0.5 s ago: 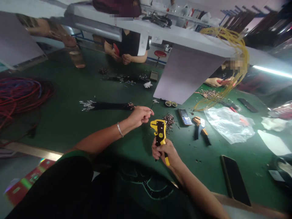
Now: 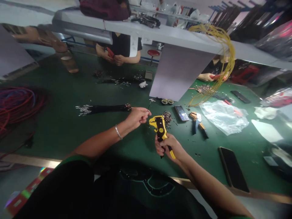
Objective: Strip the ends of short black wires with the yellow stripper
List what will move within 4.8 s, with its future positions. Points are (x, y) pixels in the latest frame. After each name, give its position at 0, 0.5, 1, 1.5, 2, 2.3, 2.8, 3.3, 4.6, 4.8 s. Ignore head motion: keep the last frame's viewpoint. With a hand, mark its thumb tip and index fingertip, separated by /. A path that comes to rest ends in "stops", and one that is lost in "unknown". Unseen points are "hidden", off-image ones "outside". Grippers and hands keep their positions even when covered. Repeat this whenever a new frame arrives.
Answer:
yellow and black wire stripper: (161, 131) (161, 131) (166, 139) (152, 148) stops
short black wire: (148, 109) (147, 108) (143, 102) (145, 103) (150, 110) (152, 118) (158, 121) (155, 118) (148, 112) (150, 113)
left hand: (151, 114)/(151, 115) (150, 112)/(151, 114) (146, 105)/(147, 106) (148, 105)/(149, 107) (153, 111)/(155, 113) (155, 115)/(157, 118) (161, 122)/(162, 124) (159, 119)/(160, 120) (150, 105)/(151, 107) (154, 108)/(156, 110)
right hand: (161, 145)/(159, 139) (163, 147)/(161, 140) (166, 150)/(166, 144) (157, 154)/(156, 147) (152, 132)/(151, 129) (153, 128)/(150, 129) (156, 126)/(156, 130) (155, 123)/(156, 127) (153, 129)/(151, 130) (153, 126)/(152, 130)

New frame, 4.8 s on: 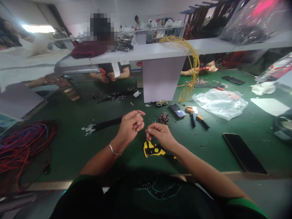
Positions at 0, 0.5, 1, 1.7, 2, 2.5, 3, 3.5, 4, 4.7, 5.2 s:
yellow and black wire stripper: (156, 151) (156, 151) (156, 151) (156, 151) (156, 151) (157, 150) (161, 143) (174, 131) (174, 130) (170, 134) (168, 134)
short black wire: (140, 118) (147, 116) (150, 118) (161, 129) (166, 128) (151, 125) (142, 129) (149, 120) (149, 121) (152, 123) (151, 123)
left hand: (142, 114)/(144, 114) (145, 113)/(147, 112) (145, 116)/(147, 115) (158, 130)/(160, 130) (163, 133)/(164, 134) (152, 125)/(152, 126) (143, 127)/(142, 127) (150, 120)/(149, 122) (149, 121)/(150, 122) (152, 124)/(153, 126) (150, 125)/(150, 127)
right hand: (147, 129)/(147, 132) (161, 126)/(161, 130) (165, 125)/(165, 128) (166, 131)/(163, 134) (171, 128)/(170, 131) (163, 157)/(159, 144) (169, 148)/(165, 140) (173, 138)/(170, 130) (174, 141)/(167, 132) (171, 146)/(160, 136) (166, 144)/(159, 136)

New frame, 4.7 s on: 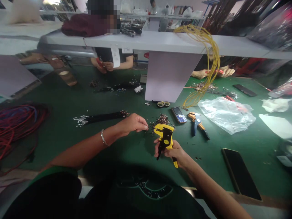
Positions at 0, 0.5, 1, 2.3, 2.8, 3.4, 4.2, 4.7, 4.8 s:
yellow and black wire stripper: (166, 141) (164, 142) (164, 143) (160, 147) (159, 146) (160, 144) (159, 142) (157, 139) (155, 139)
short black wire: (149, 127) (148, 128) (147, 129) (144, 133) (141, 122) (145, 119) (148, 117) (147, 117) (146, 117)
left hand: (149, 129)/(149, 131) (146, 129)/(146, 132) (146, 131)/(146, 132) (142, 133)/(142, 135) (141, 123)/(142, 124) (145, 116)/(148, 116) (149, 113)/(152, 113) stops
right hand: (165, 156)/(156, 143) (160, 154)/(154, 143) (160, 155)/(153, 145) (155, 156)/(152, 152) (152, 154)/(153, 152) (152, 152)/(154, 149) (153, 150)/(154, 147) (151, 147)/(153, 145) (151, 147)/(152, 144)

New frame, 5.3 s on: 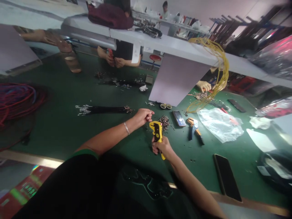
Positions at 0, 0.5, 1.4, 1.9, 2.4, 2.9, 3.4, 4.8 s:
yellow and black wire stripper: (158, 136) (155, 135) (144, 150) stops
short black wire: (150, 117) (146, 116) (146, 103) (149, 105) (150, 106) (151, 109) (152, 113) (152, 109)
left hand: (152, 114)/(153, 114) (151, 114)/(152, 113) (150, 104)/(152, 105) (153, 106)/(154, 108) (153, 108)/(154, 109) (155, 112)/(156, 112) (153, 114)/(156, 115) (152, 106)/(155, 107)
right hand: (152, 144)/(153, 141) (152, 144)/(153, 141) (147, 156)/(147, 149) (146, 131)/(145, 129) (146, 127)/(145, 127) (146, 126)/(146, 130) (149, 125)/(151, 131) (157, 138)/(155, 141)

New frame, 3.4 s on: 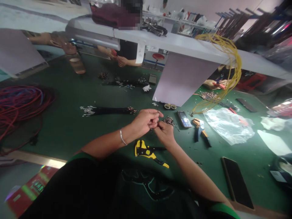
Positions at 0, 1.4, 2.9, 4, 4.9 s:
yellow and black wire stripper: (149, 153) (149, 153) (168, 135) (168, 131) (165, 131)
short black wire: (158, 114) (158, 110) (152, 116) (157, 125) (155, 124)
left hand: (159, 116)/(162, 117) (158, 107)/(161, 108) (150, 113)/(152, 112) (157, 125)/(157, 124) (155, 123)/(156, 122)
right hand: (155, 126)/(156, 132) (163, 140)/(160, 142) (168, 145)/(164, 136) (165, 144)/(161, 133) (164, 141)/(169, 128)

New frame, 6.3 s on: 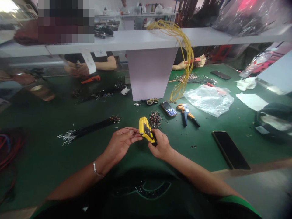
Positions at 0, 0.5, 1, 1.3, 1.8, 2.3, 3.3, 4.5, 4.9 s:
yellow and black wire stripper: (148, 132) (148, 132) (148, 130) (147, 129) (150, 127) (155, 127) (154, 138) (150, 137) (150, 137)
short black wire: (137, 133) (138, 133) (138, 130) (138, 130) (137, 129) (133, 128) (129, 120) (133, 125) (132, 125)
left hand: (135, 130)/(136, 131) (136, 131)/(137, 131) (137, 130)/(137, 129) (136, 129)/(137, 129) (134, 127)/(134, 127) (129, 126)/(130, 125) (130, 118)/(131, 117) (130, 120)/(132, 120) (131, 120)/(132, 121)
right hand: (150, 141)/(149, 131) (150, 141)/(149, 134) (149, 137)/(149, 135) (148, 137)/(148, 135) (148, 137)/(148, 134) (154, 139)/(150, 132) (159, 156)/(148, 146) (152, 154)/(145, 144) (150, 154)/(146, 146)

